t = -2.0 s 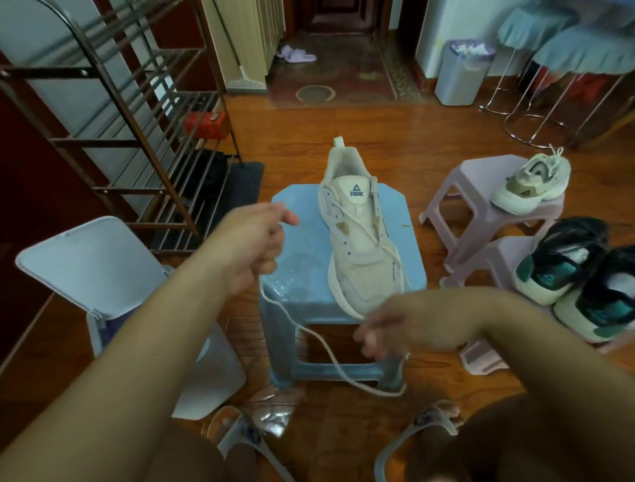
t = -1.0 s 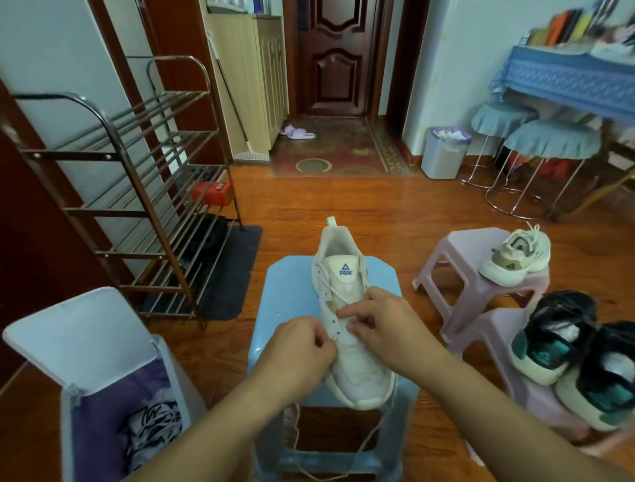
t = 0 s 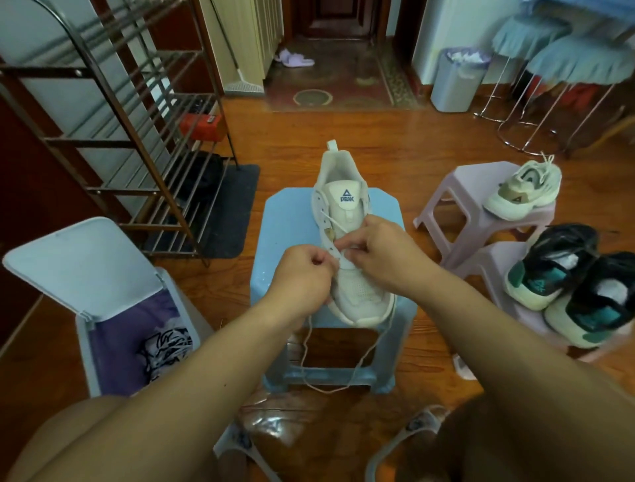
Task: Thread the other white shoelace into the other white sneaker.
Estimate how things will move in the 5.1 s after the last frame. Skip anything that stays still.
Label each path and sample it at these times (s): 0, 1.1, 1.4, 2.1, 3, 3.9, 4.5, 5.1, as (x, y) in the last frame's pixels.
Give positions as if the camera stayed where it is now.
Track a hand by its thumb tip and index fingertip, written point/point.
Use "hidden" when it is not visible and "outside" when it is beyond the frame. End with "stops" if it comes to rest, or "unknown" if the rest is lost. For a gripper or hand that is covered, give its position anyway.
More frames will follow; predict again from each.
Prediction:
white PEAK sneaker: (351, 241) (349, 240) (347, 241) (348, 239) (350, 236) (359, 220) stops
white shoelace: (337, 266) (345, 266) (344, 264) (347, 257) (334, 250) (341, 232) stops
left hand: (332, 257)/(337, 268) (340, 259)/(343, 261) (339, 257)/(340, 255) (344, 249)/(325, 262) (348, 255)/(329, 242) (337, 186)/(348, 195) (329, 185)/(336, 190) (327, 183)/(335, 182)
right hand: (346, 247)/(331, 243) (352, 248)/(337, 245) (348, 242)/(335, 237) (353, 242)/(339, 236) (348, 239)/(335, 237) (353, 162)/(353, 145) (366, 207)/(353, 202) (364, 194)/(360, 206)

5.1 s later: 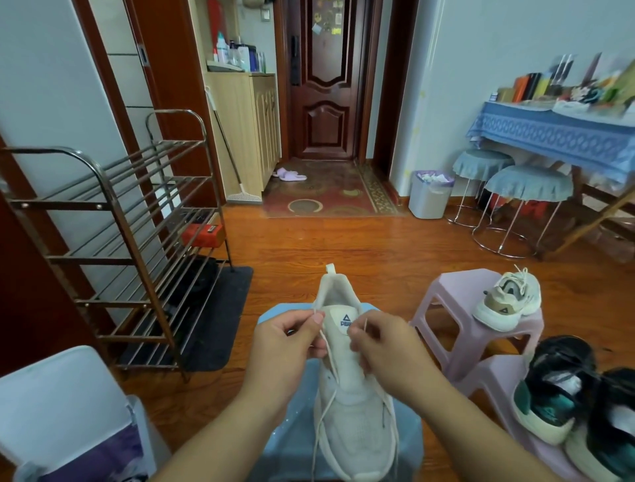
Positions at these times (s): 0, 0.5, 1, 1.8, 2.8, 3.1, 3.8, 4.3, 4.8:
white shoelace: (335, 370) (361, 354) (363, 357) (364, 357) (353, 353) (352, 354) (343, 352) (354, 363) (347, 243)
left hand: (318, 317)/(326, 315) (353, 319)/(365, 317) (359, 327)/(368, 323) (359, 324)/(365, 320) (356, 322)/(358, 325) (357, 321)/(359, 327) (351, 315)/(353, 320) (360, 376)/(350, 331) (365, 401)/(363, 339)
right hand: (354, 326)/(351, 340) (361, 316)/(353, 309) (364, 327)/(363, 319) (377, 349)/(353, 329) (352, 317)/(350, 318) (347, 309)/(346, 314) (344, 318)/(336, 308) (344, 314)/(343, 321) (388, 53)/(376, 62)

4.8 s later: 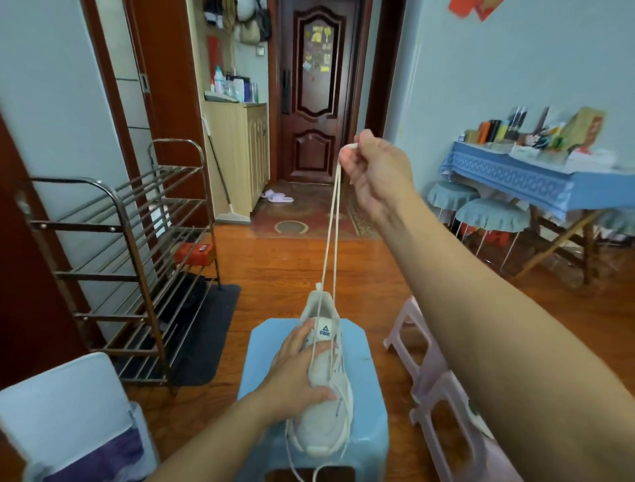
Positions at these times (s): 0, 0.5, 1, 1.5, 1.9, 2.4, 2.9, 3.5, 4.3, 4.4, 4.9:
white shoelace: (328, 268) (331, 293) (323, 366) (327, 396) (334, 389) (330, 285) (326, 280) (352, 253) (380, 94) (381, 99) (375, 179)
left hand: (340, 395)/(340, 345) (331, 332)/(339, 353) (332, 328)/(335, 348) (333, 455)/(297, 418) (325, 435)/(352, 426) (343, 443)/(341, 440) (321, 373)/(323, 374) (304, 184)/(317, 188) outside outside (312, 3)/(303, 19)
right hand: (360, 137)/(351, 144) (348, 186)/(344, 189) (325, 366)/(329, 366) (322, 349)/(319, 364) (319, 349)/(318, 366) (336, 226)/(333, 237) (323, 223)/(319, 240) (357, 160)/(349, 174) outside outside outside

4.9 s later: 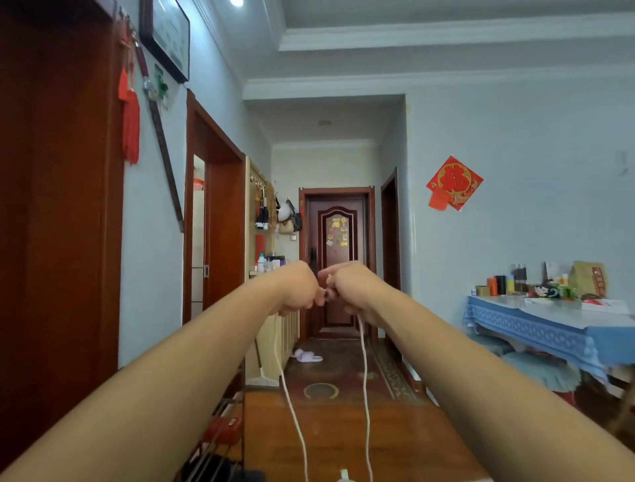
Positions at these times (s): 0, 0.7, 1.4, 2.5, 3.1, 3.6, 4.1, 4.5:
white PEAK sneaker: (344, 477) (344, 477) (344, 477) (344, 477) (344, 477) outside outside outside
white shoelace: (365, 383) outside outside outside outside outside outside outside
left hand: (321, 296)/(317, 300) outside outside outside outside outside outside outside
right hand: (336, 288)/(321, 278) outside outside outside outside outside outside outside

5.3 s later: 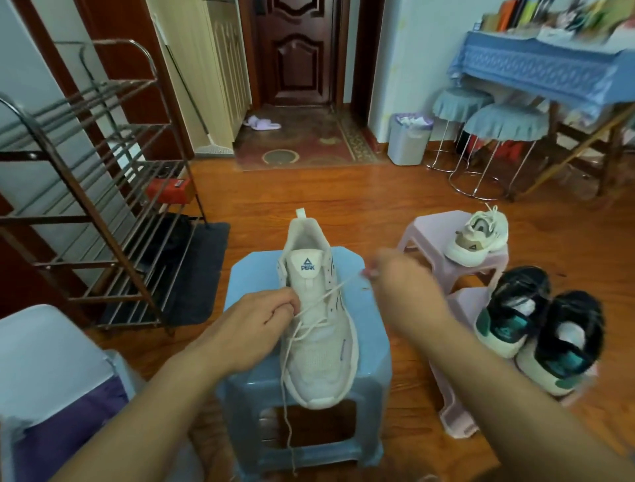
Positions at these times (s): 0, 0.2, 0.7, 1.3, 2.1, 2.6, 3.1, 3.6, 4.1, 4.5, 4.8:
white shoelace: (310, 320) (322, 312) (337, 318) (324, 319) (327, 315) (315, 311) (307, 315) (304, 309) (289, 318) (308, 320) (340, 303)
left hand: (291, 305)/(297, 319) (297, 306)/(297, 320) (311, 300)/(326, 284) (296, 290)/(316, 287) (333, 296)/(339, 294) (218, 222)/(226, 220) (263, 320)/(256, 322) (175, 298)/(178, 311) (150, 209)/(204, 196) (261, 237)/(297, 236) (325, 243)/(337, 210)
right hand: (371, 272)/(375, 274) (442, 300)/(452, 296) (369, 290)/(366, 291) (402, 287)/(398, 270) (339, 295)/(344, 287) (342, 306)/(323, 287) (359, 294)/(322, 281) (366, 293)/(323, 283) (299, 317)/(279, 337) (341, 282)/(334, 288) (321, 272)/(306, 271)

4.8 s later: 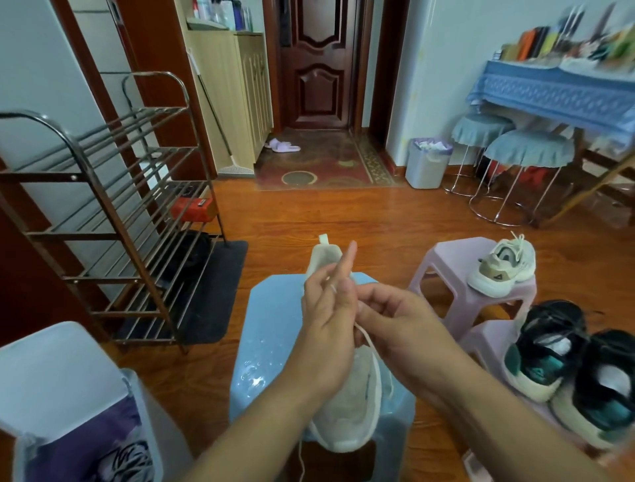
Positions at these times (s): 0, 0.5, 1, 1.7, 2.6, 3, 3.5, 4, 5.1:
white shoelace: (365, 338) (341, 348) (333, 350) (331, 345) (325, 344) (325, 336) (324, 343) stops
left hand: (351, 275)/(363, 240) (327, 289)/(335, 271) (323, 307)/(324, 303) (311, 282)/(311, 289) (314, 310)/(293, 327) (241, 272)/(231, 293) (225, 289)/(234, 305) (284, 307)/(286, 310) (312, 312)/(307, 325)
right hand: (345, 304)/(329, 302) (351, 313)/(350, 313) (333, 311)/(335, 309) (339, 319)/(337, 305) (349, 288)/(337, 271) (352, 288)/(339, 271) (349, 289)/(335, 267) (327, 311)/(320, 308) (320, 309)/(313, 305)

